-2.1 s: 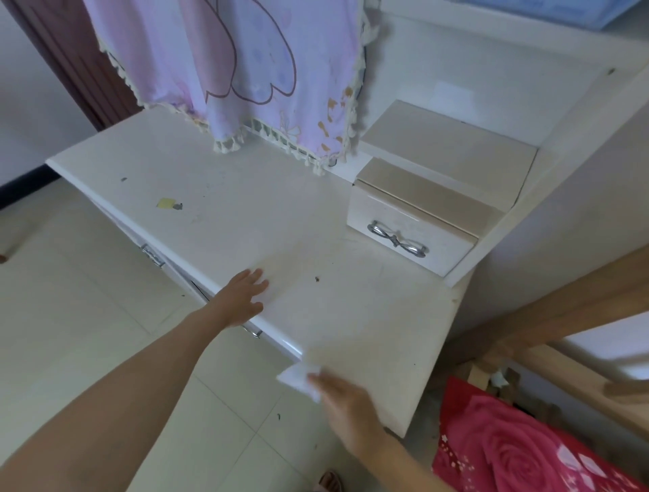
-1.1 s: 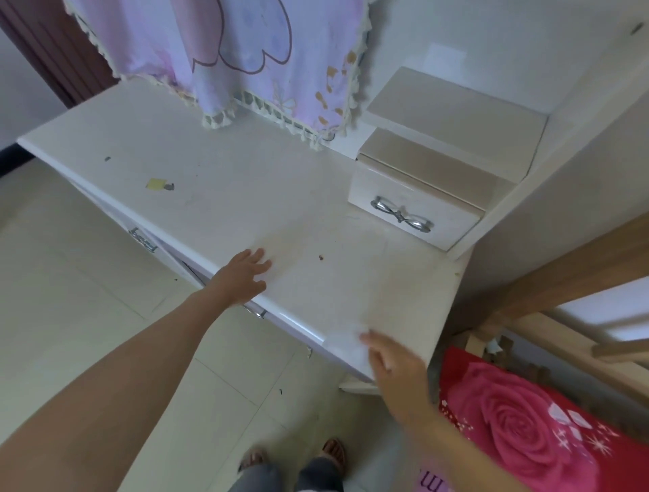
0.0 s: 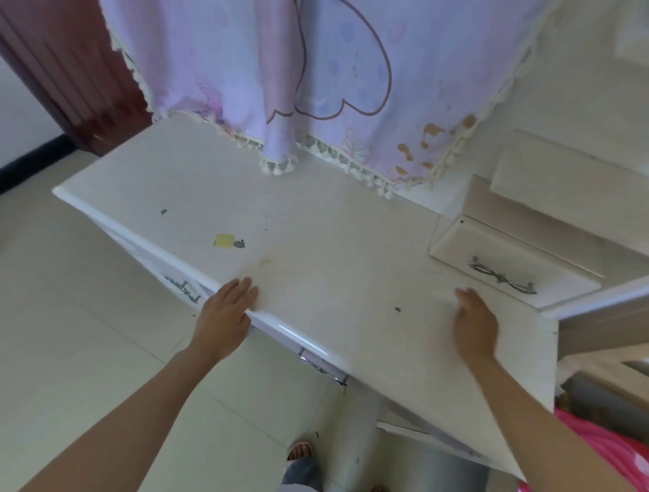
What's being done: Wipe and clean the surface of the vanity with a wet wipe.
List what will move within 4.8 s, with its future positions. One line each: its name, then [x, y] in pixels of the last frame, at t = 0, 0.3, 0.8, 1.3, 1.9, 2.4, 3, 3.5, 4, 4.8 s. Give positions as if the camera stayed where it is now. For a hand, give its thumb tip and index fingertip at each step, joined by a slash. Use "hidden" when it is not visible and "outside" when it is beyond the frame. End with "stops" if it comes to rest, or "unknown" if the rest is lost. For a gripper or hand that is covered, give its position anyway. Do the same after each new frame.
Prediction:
white wet wipe: [451, 297] [364, 294] [393, 282] [297, 300] [375, 240] [458, 291] [399, 213] [326, 220] [239, 261] [213, 252]
yellow paper scrap: [224, 240] [224, 240] [224, 240] [224, 240] [224, 240] [224, 240] [224, 240] [224, 240] [224, 240] [207, 265]
small grey scrap: [239, 243] [239, 243] [239, 243] [239, 243] [239, 243] [239, 243] [239, 243] [239, 243] [215, 263] hidden
left hand: [242, 318]/[252, 299] [242, 312]/[254, 285] [240, 306]/[258, 276] [238, 305]/[258, 276] [232, 309]/[257, 283] [244, 304]/[258, 274] [246, 310]/[254, 276] [203, 342]/[191, 314] [166, 355]/[146, 330] [121, 328]/[106, 304]
right hand: [465, 312]/[455, 295] [369, 313]/[364, 303] [410, 303]/[397, 285] [321, 331]/[298, 316] [379, 260]/[380, 253] [434, 309]/[448, 283] [372, 228]/[391, 211] [306, 247]/[314, 232] [273, 296]/[241, 287] [247, 258]/[216, 255]

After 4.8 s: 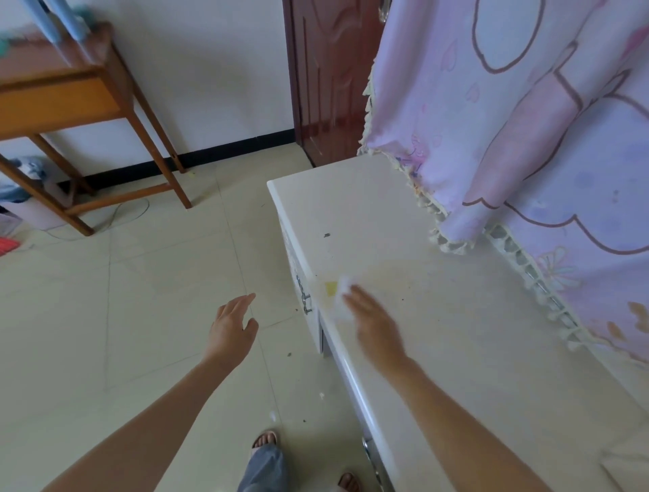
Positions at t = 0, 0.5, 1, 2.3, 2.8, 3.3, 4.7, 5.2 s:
white wet wipe: [345, 297] [313, 297] [410, 299] [362, 205] [292, 240] [390, 218] [399, 241] [386, 163]
yellow paper scrap: [331, 288] [322, 305] [294, 371] [294, 371] [294, 371] hidden hidden hidden
left hand: [249, 317]/[250, 291] [232, 285]/[238, 262] [241, 269]/[250, 246] [264, 237]/[271, 214] [249, 231]/[252, 207] [278, 202]/[279, 183] [289, 170]/[299, 156] [285, 151]/[293, 136]
right hand: [370, 322]/[346, 299] [325, 326]/[308, 300] [408, 325]/[411, 312] [381, 231]/[364, 212] [310, 242]/[290, 230] [372, 221]/[383, 235] [380, 227]/[411, 236] [379, 167]/[383, 158]

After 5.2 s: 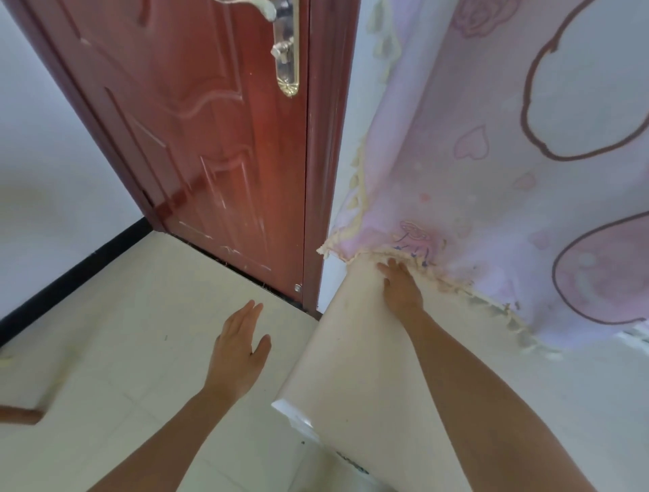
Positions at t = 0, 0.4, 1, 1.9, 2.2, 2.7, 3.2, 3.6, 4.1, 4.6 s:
white wet wipe: [390, 266] [332, 298] [530, 443] outside outside [501, 459] outside hidden hidden hidden
left hand: [263, 332]/[257, 299] [280, 327]/[275, 296] [387, 379]/[372, 338] outside outside outside unknown
right hand: [388, 277]/[378, 258] [358, 315]/[327, 299] [523, 481]/[517, 461] outside outside outside outside unknown

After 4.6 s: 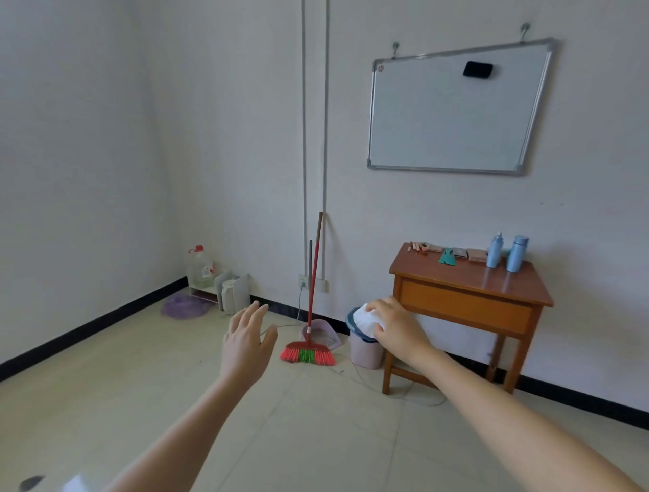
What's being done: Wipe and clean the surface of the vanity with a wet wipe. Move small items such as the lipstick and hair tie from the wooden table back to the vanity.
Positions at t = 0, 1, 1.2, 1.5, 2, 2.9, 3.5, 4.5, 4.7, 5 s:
white wet wipe: [366, 321] [355, 296] [357, 303] [383, 307] [370, 311] [373, 306] stops
left hand: [273, 323]/[264, 300] [279, 259]/[276, 253] [284, 257]/[281, 252] [316, 259]/[317, 257] [328, 258]/[328, 259] [343, 258]/[343, 259] [366, 227]/[369, 227] [399, 236]/[400, 235] [393, 239]/[393, 238] [400, 239]/[399, 238]
right hand: [379, 321]/[368, 308] [342, 269]/[339, 265] [342, 272]/[340, 269] [369, 273]/[367, 271] [363, 272]/[361, 272] [374, 263]/[375, 266] [397, 230]/[400, 231] [436, 239]/[440, 237] [425, 241]/[428, 238] [421, 242]/[423, 239]

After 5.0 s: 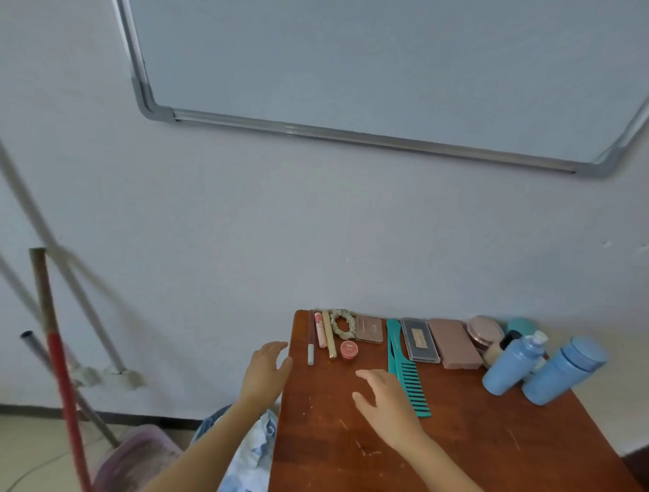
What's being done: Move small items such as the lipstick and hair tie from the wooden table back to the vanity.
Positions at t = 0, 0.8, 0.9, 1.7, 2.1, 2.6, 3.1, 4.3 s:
dark mauve lip gloss tube: [311, 337] [311, 337] [311, 337] [309, 323] [309, 317] [312, 329] [309, 334] [322, 339]
pink lipstick tube: [320, 330] [320, 330] [320, 330] [317, 321] [316, 320] [318, 332] [317, 338] [330, 358]
gold cosmetic tube: [330, 334] [330, 334] [330, 334] [327, 322] [335, 317] [353, 307] [348, 317] [364, 320]
cream scrunchie hair tie: [344, 324] [344, 324] [344, 324] [340, 318] [344, 320] [359, 330] [364, 336] hidden
left hand: [288, 353]/[286, 339] [305, 344]/[296, 330] [303, 345]/[297, 334] [316, 319]/[306, 328] [316, 312]/[307, 322] [313, 340]/[306, 334] [311, 349]/[309, 343] [337, 347]/[319, 342]
right hand: [352, 383]/[353, 360] [323, 331]/[325, 318] [321, 334]/[323, 320] [326, 334]/[329, 307] [335, 330]/[336, 308] [351, 318]/[348, 315] [355, 328]/[350, 332] [366, 330]/[363, 326]

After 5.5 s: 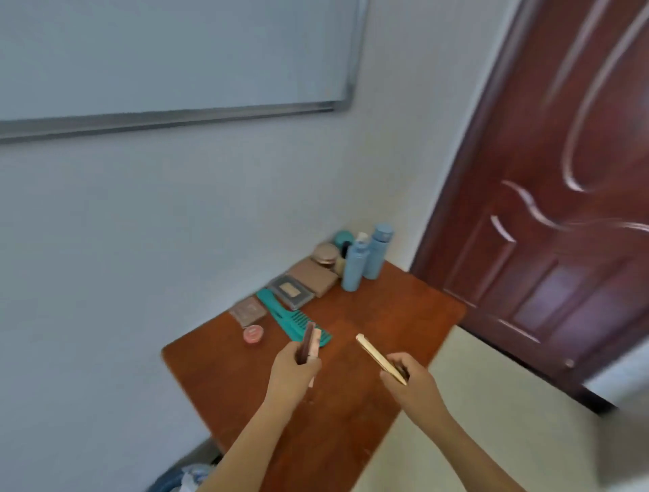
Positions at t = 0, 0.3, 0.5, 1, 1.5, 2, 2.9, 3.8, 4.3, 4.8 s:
dark mauve lip gloss tube: [305, 343] [455, 382] outside outside outside outside outside outside outside outside
pink lipstick tube: [314, 350] [465, 392] outside outside outside outside outside outside outside outside
gold cosmetic tube: [380, 358] [568, 441] outside hidden outside outside outside outside outside outside
cream scrunchie hair tie: [401, 369] [600, 466] outside hidden outside outside outside outside outside hidden
left hand: [318, 360]/[316, 353] [463, 406]/[462, 404] outside outside outside outside outside outside outside outside
right hand: [380, 373]/[381, 361] [564, 459]/[573, 443] outside unknown

